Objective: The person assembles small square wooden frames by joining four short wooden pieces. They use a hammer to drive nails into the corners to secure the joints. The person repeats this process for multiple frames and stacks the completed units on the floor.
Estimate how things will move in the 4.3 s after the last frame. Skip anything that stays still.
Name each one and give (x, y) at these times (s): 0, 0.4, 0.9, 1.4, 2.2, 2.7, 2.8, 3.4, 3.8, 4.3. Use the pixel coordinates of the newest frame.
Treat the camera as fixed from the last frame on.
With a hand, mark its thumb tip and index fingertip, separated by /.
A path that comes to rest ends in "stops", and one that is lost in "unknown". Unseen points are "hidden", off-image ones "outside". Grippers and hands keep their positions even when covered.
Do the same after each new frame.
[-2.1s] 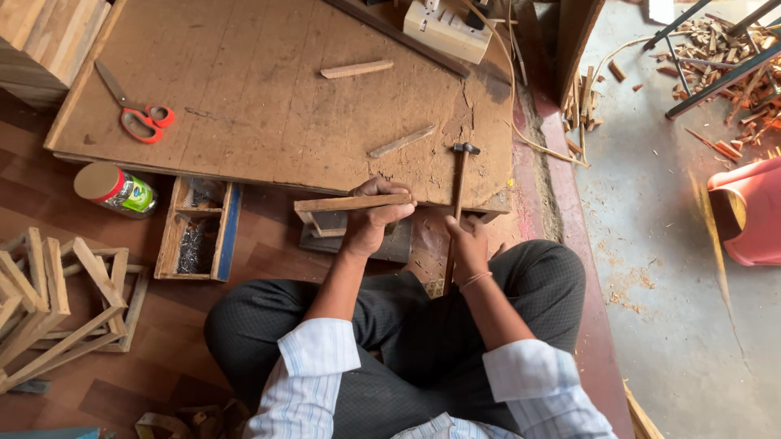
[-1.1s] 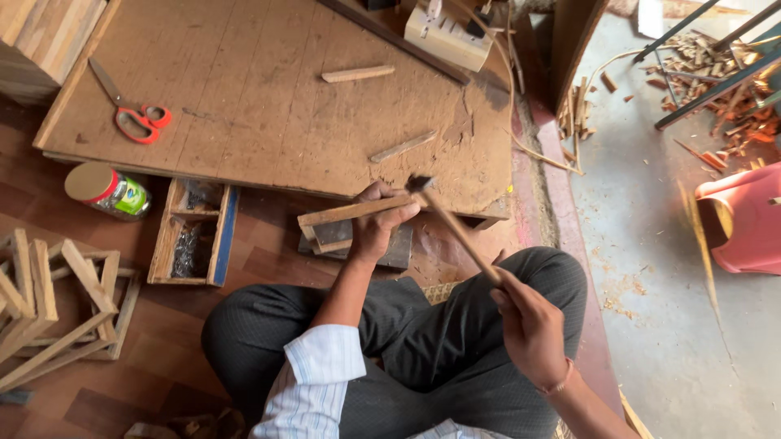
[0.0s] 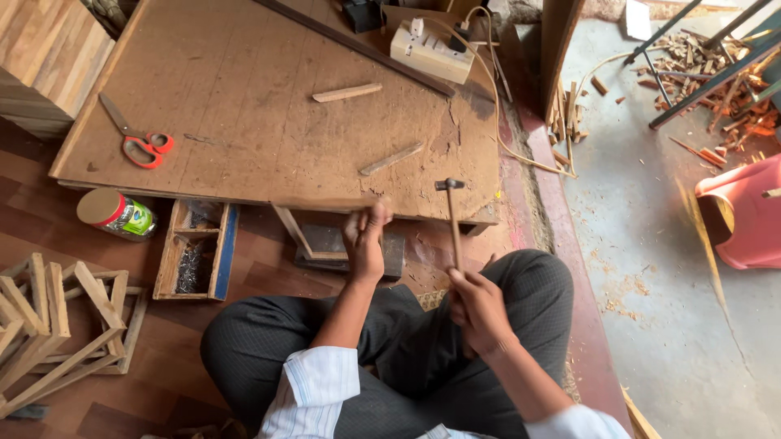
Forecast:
small wooden-handled hammer: (455, 234) (432, 226) (433, 230) (428, 225) (589, 243) (542, 251) (543, 248) hidden hidden hidden
rectangular wooden frame: (330, 228) (254, 177) outside stops
short grayish wooden strip: (392, 159) (392, 159) (392, 159) (392, 159) (392, 159) (392, 159) (392, 159) (392, 159) (392, 155) (336, 98)
wooden nail box with blue side: (195, 250) (195, 250) (195, 250) (195, 250) (195, 250) (195, 250) (195, 250) (201, 248) (203, 254) (199, 234)
left hand: (378, 206)/(383, 221) (325, 216)/(315, 208) outside (23, 334)/outside (389, 294)/(379, 279) (403, 301)/(400, 288) (412, 283)/(405, 272) (185, 263)/(159, 262) (196, 267)/(201, 273) (242, 255)/(219, 241)
right hand: (456, 274)/(446, 272) (430, 256)/(425, 258) (427, 255)/(423, 254) (423, 267)/(429, 251) (586, 300)/(589, 289) (551, 300)/(550, 292) (554, 290)/(558, 281) (471, 223)/(475, 209) (403, 168)/(390, 143) (342, 95)/(340, 69)

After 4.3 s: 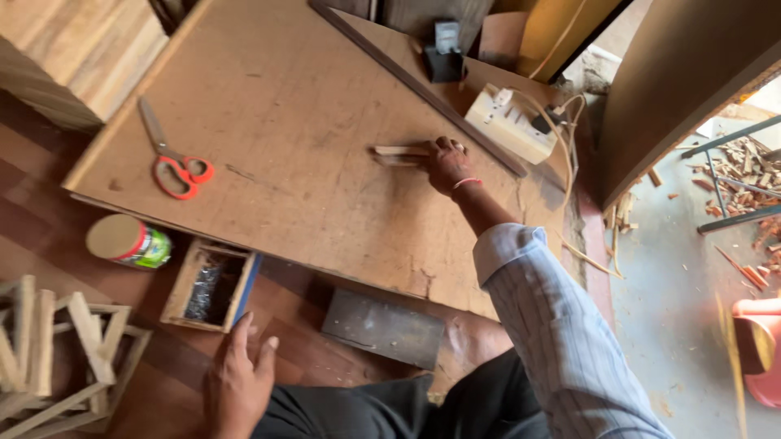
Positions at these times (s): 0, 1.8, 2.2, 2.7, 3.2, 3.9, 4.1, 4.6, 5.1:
rectangular wooden frame: outside outside outside outside outside (68, 335) (119, 321) (39, 400) (71, 391)
stack of wooden frames: outside outside outside outside outside (39, 400) (46, 403) (36, 414) (81, 397)
short grayish wooden strip: (405, 161) hidden (518, 175) stops
short pale wooden strip: (405, 150) hidden (522, 169) stops
left hand: (274, 337)/(248, 312) (270, 310)/(268, 304) outside outside outside outside outside outside outside
right hand: (414, 162)/(420, 134) (481, 250)/(485, 223) (441, 314)/(433, 289) (443, 288)/(442, 271) (179, 377)/(186, 333) (143, 340)/(135, 331) (160, 318)/(159, 318) (59, 369)/(92, 371) (100, 381)/(95, 355)

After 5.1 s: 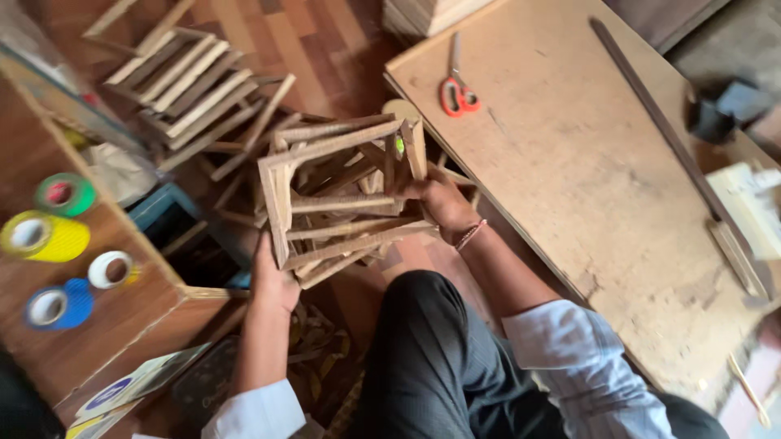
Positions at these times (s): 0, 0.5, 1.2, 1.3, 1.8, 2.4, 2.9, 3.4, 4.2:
rectangular wooden frame: (345, 191) (592, 263) (694, 288) (696, 290) (719, 276) (704, 262) (703, 256) (692, 260) (646, 280)
stack of wooden frames: (348, 199) (583, 238) (678, 277) (680, 275) (684, 279) (667, 272) (674, 261) (669, 271) (634, 283)
left hand: (264, 221)/(283, 212) (495, 231)/(491, 206) (631, 267)/(628, 245) (637, 263)/(638, 239) (651, 226)/(635, 219) (663, 204)/(637, 202) (681, 188)/(668, 195) (620, 232)/(607, 211) (595, 251)/(572, 242)
right hand: (397, 191)/(391, 175) (636, 297)/(635, 257) (698, 333)/(688, 333) (693, 338)/(685, 335) (729, 328)/(710, 330) (710, 312)/(699, 311) (683, 314)/(682, 310) (734, 314)/(709, 309) (709, 305)/(670, 298)

